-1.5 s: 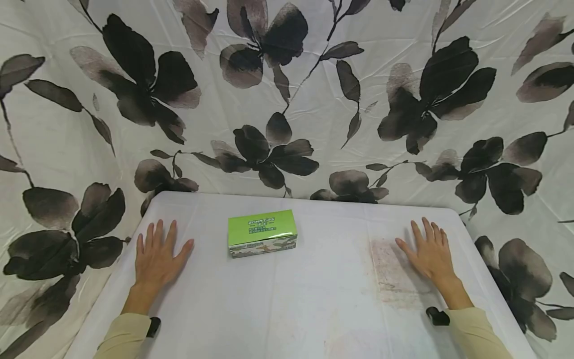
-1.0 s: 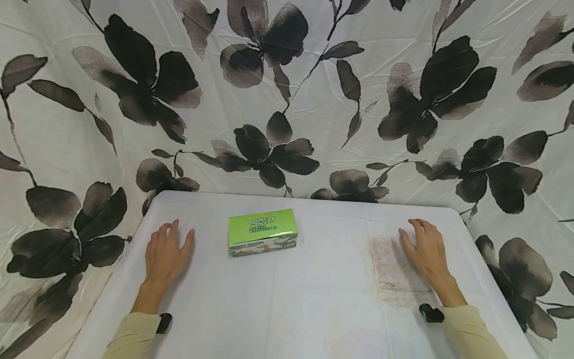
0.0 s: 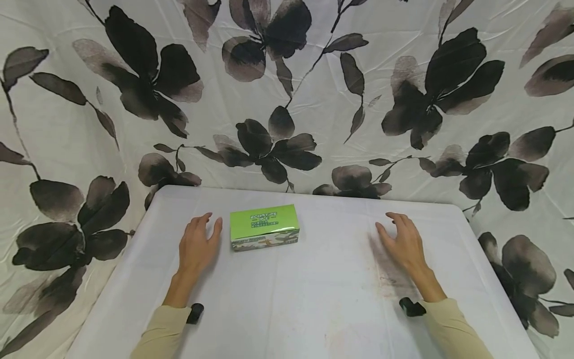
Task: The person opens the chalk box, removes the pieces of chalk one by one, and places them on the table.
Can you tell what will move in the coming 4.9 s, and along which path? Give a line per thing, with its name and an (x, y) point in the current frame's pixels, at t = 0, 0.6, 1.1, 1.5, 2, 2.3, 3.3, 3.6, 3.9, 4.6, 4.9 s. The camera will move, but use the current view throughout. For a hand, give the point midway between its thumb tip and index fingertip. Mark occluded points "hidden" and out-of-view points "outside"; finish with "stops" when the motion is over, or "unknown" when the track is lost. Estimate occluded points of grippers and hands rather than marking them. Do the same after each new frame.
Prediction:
green-topped chalk box: (265, 227) (265, 227) (265, 228) (268, 228) (276, 227) (280, 226) (299, 227) (304, 228) (309, 231) (313, 237) (315, 240)
left hand: (208, 216) (221, 213) (229, 212) (232, 215) (244, 219) (249, 219) (268, 217) (272, 219) (277, 222) (282, 228) (283, 231)
right hand: (372, 219) (350, 215) (332, 214) (316, 215) (301, 217) (301, 218) (319, 222) (324, 224) (329, 228) (335, 234) (336, 237)

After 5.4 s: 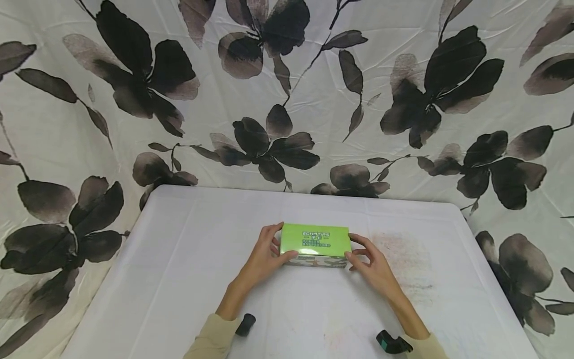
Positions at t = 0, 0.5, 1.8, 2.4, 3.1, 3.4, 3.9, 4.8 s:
right hand: (337, 243) (334, 241) (309, 242) (311, 237) (324, 224) (338, 226) (340, 223) (336, 217)

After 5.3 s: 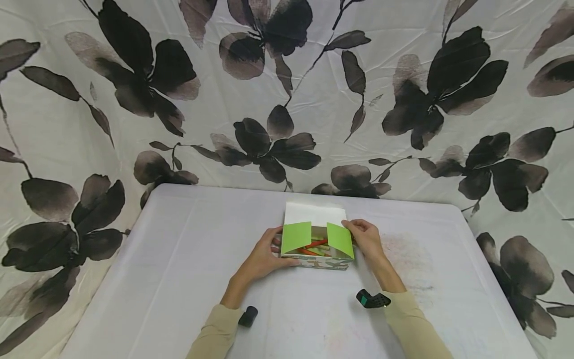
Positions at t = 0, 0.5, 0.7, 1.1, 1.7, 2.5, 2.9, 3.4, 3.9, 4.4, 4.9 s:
left hand: (285, 243) (282, 238) (279, 235) (282, 239) (284, 242) (268, 245) (266, 249) (268, 253) (271, 254) (287, 256) (291, 254)
right hand: (337, 222) (341, 221) (341, 223) (332, 238) (332, 240) (352, 246) (352, 249) (346, 256) (344, 257) (344, 256) (333, 244)

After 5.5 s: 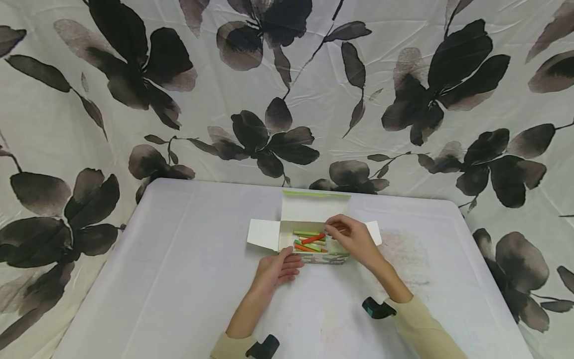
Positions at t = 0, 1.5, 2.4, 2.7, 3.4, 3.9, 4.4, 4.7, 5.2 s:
red chalk stick: (313, 239) (316, 234) (353, 219) (368, 214) (392, 220) (387, 236) (384, 246) stops
right hand: (317, 226) (305, 235) (342, 213) (358, 207) (383, 214) (378, 229) (375, 239) (377, 237) (380, 221)

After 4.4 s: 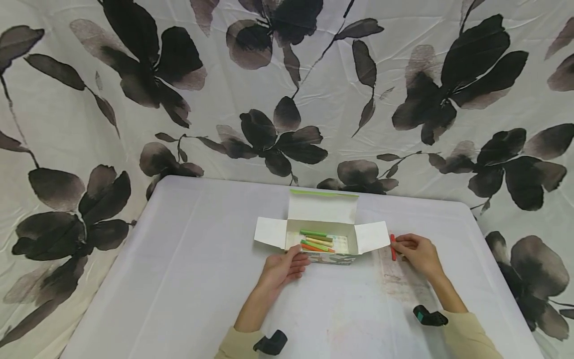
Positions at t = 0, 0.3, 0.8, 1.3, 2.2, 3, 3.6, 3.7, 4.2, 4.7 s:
light green chalk stick: (317, 245) (317, 245) (317, 245) (317, 245) (317, 245) (314, 245) (319, 240) (323, 238) (341, 223) (368, 214)
right hand: (383, 240) (385, 239) (389, 222) (369, 213) (319, 232) (308, 244) (314, 242) (317, 240) (334, 228) (359, 216)

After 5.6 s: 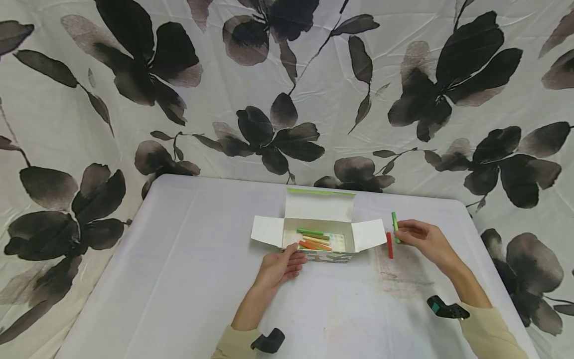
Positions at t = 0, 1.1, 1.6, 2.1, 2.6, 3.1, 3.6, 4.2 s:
light green chalk stick: (396, 227) (398, 248) stops
right hand: (386, 228) (390, 248) (394, 230) (382, 215) (351, 213) (323, 227) (312, 237) (312, 239)

